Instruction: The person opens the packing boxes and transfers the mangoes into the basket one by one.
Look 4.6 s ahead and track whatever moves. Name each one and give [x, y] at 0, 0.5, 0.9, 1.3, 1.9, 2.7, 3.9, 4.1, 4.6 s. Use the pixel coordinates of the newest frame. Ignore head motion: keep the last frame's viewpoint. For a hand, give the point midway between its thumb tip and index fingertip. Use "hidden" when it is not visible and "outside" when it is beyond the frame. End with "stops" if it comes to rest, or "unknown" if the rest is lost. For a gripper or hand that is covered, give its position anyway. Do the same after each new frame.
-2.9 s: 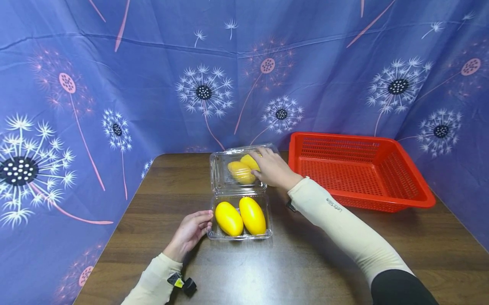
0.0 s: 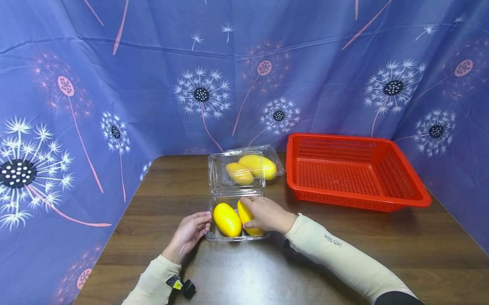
yellow mango: [251, 218] [250, 217] [250, 217] [249, 217] [247, 213] [254, 196] [303, 161] [310, 159] [313, 158]
right hand: [247, 218] [246, 220] [246, 220] [245, 220] [242, 211] [249, 193] [299, 155] [307, 154] [309, 154]

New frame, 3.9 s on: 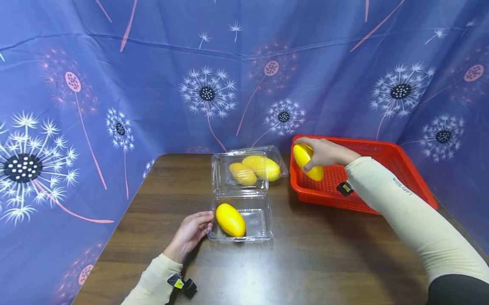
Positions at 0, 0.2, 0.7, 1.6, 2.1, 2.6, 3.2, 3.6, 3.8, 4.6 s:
yellow mango: [308, 163] [316, 161] [318, 160] [317, 163] [317, 166] [317, 168] [314, 167] [312, 164] stops
right hand: [305, 157] [312, 156] [314, 156] [313, 160] stops

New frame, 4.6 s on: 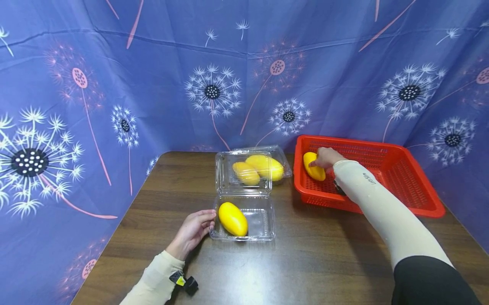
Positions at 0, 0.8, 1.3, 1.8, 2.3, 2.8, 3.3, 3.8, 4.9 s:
right hand: [320, 163] [318, 161] [320, 159] [317, 154] [310, 153] [299, 155] [292, 158] [280, 167] [257, 190]

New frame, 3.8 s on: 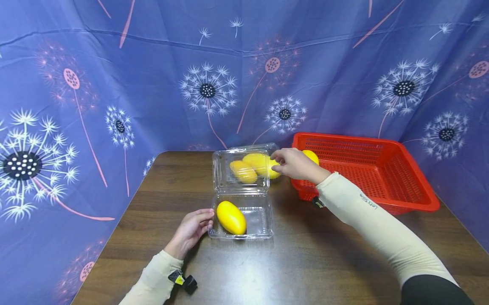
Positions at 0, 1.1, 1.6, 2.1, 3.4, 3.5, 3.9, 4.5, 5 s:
right hand: [276, 165] [254, 188] [247, 198] [240, 207] [231, 221] [231, 221] [231, 221] [234, 221] [236, 218]

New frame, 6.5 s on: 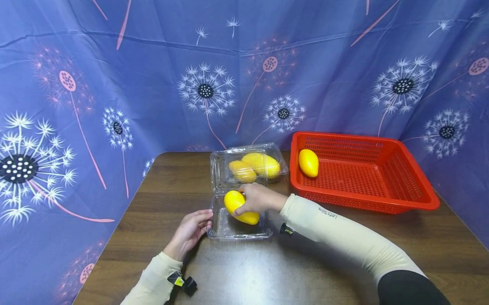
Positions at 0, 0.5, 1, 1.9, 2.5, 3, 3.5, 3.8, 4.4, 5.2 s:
yellow mango: [241, 208] [244, 204] [247, 200] [254, 187] [258, 179] [262, 172] [267, 165] [271, 161] [286, 152] [301, 148]
right hand: [240, 206] [243, 203] [245, 198] [253, 183] [257, 174] [261, 167] [267, 160] [272, 156] [288, 148] [305, 143]

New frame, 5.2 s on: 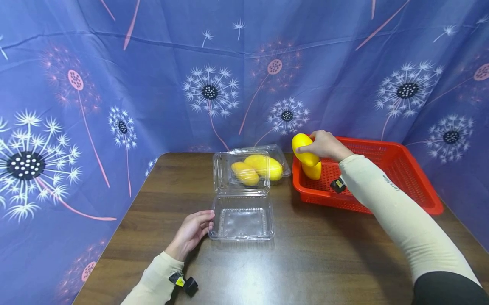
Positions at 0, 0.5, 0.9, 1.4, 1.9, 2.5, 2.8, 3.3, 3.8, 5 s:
yellow mango: [305, 150] [317, 151] [325, 153] [331, 155] [332, 159] [333, 164] [333, 167] stops
right hand: [308, 146] [321, 149] [330, 153] [335, 154] [336, 158] [337, 161] [335, 164] [336, 165] [336, 165] [337, 149]

